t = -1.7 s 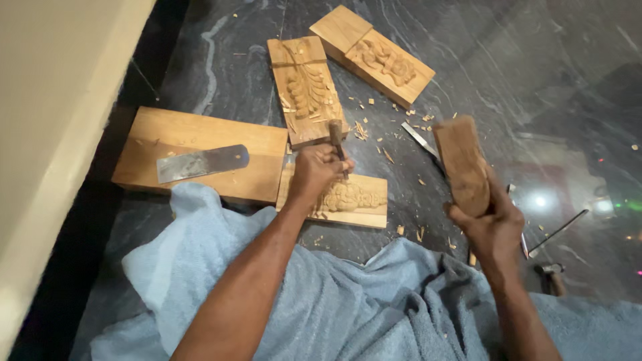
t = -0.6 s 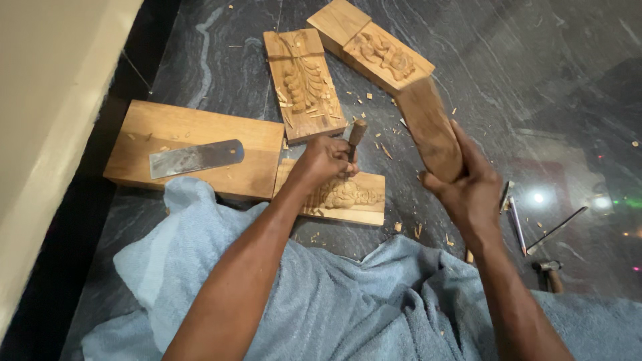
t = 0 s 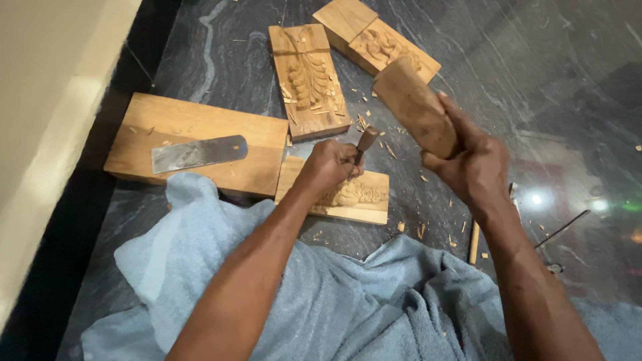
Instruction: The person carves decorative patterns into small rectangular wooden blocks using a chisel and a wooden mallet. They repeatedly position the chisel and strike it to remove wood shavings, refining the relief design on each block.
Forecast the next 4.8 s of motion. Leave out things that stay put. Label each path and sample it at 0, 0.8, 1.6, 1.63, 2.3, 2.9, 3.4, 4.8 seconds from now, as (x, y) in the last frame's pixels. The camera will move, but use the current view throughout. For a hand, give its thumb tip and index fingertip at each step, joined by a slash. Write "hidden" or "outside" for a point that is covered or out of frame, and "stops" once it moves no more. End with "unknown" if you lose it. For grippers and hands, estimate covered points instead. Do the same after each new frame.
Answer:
small wooden-handled carving chisel: (362, 149) (346, 145) (362, 153) (364, 153) (334, 138) (322, 162) (329, 165) (335, 184)
dark wooden block mallet: (418, 112) (469, 173) (452, 138) (447, 132) (457, 178) (453, 181) (447, 180) (375, 165)
left hand: (356, 170)/(357, 170) (355, 163)/(355, 160) (361, 173)/(359, 173) (361, 173)/(360, 173) (346, 152)/(346, 145) (338, 172)/(334, 167) (344, 175)/(341, 171) (348, 181)/(349, 174)
right hand: (427, 162)/(442, 99) (447, 203)/(466, 176) (435, 181)/(474, 131) (432, 179)/(469, 128) (446, 216)/(479, 172) (435, 210)/(449, 182) (430, 211)/(444, 182) (413, 175)/(394, 146)

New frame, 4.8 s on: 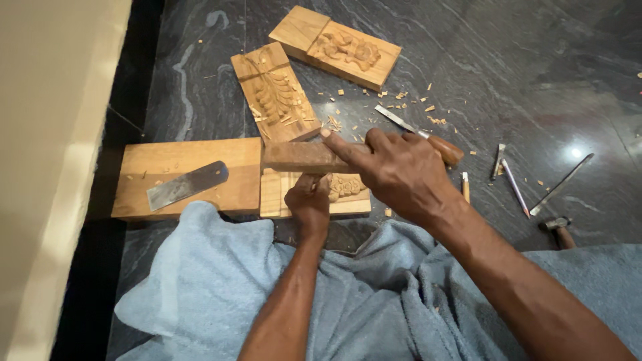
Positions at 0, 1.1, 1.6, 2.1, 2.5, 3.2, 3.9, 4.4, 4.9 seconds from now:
small wooden-handled carving chisel: (315, 183) (290, 175) (307, 173) (309, 171) (316, 181) (318, 185) (290, 174) (311, 174) (310, 173)
dark wooden block mallet: (319, 157) (391, 142) (408, 135) (397, 140) (336, 150) (314, 163) (397, 138) (404, 129) (397, 132)
left hand: (326, 178)/(326, 171) (308, 174)/(305, 171) (324, 176)/(322, 172) (325, 174)/(325, 170) (325, 177)/(327, 170) (326, 181)/(324, 173) (311, 172)/(307, 168) (327, 176)/(326, 170) (328, 174)/(327, 169)
right hand: (359, 158)/(329, 135) (384, 187)/(414, 130) (400, 182)/(435, 124) (393, 186)/(425, 128) (368, 167)/(358, 129) (354, 173)/(330, 144) (385, 186)/(420, 129) (391, 180)/(428, 120) (386, 184)/(419, 123)

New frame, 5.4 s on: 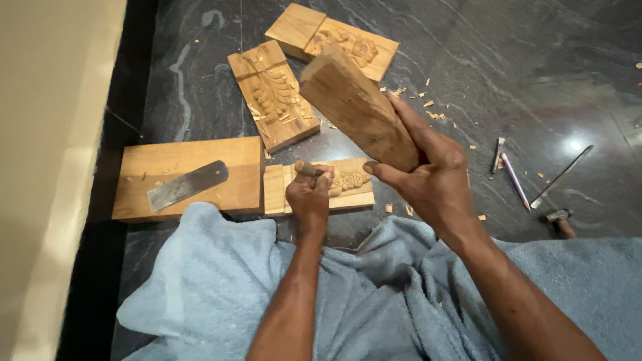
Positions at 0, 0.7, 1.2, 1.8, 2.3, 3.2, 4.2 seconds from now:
small wooden-handled carving chisel: (313, 171) (319, 185) (322, 191) (323, 190) (254, 170) (337, 137) (367, 143)
dark wooden block mallet: (361, 112) (305, 161) (319, 173) (321, 172) (375, 146) (449, 176) (446, 172)
left hand: (328, 174)/(327, 169) (331, 180)/(328, 181) (328, 180)/(327, 183) (333, 187)/(332, 179) (269, 159)/(271, 155) (343, 147)/(346, 147) (358, 163)/(363, 161)
right hand: (366, 170)/(393, 94) (346, 166)/(317, 141) (360, 176)/(330, 153) (367, 177)/(337, 155) (369, 178)/(388, 158) (431, 206)/(435, 191) (426, 202)/(432, 187)

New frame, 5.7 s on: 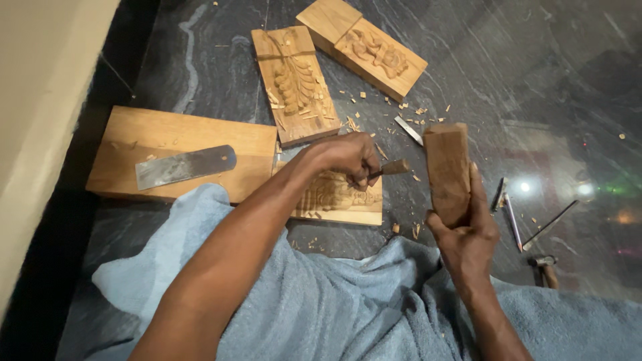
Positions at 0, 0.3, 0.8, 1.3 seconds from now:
small wooden-handled carving chisel: (382, 171) (366, 128) (369, 147) (373, 154)
dark wooden block mallet: (448, 178) (463, 178) (458, 183) (458, 182)
left hand: (364, 186)/(370, 184) (357, 153)/(366, 148) (359, 168)/(365, 164) (358, 173)/(367, 172)
right hand: (429, 214)/(465, 165) (439, 214)/(482, 170) (435, 219)/(474, 178) (435, 220)/(476, 176)

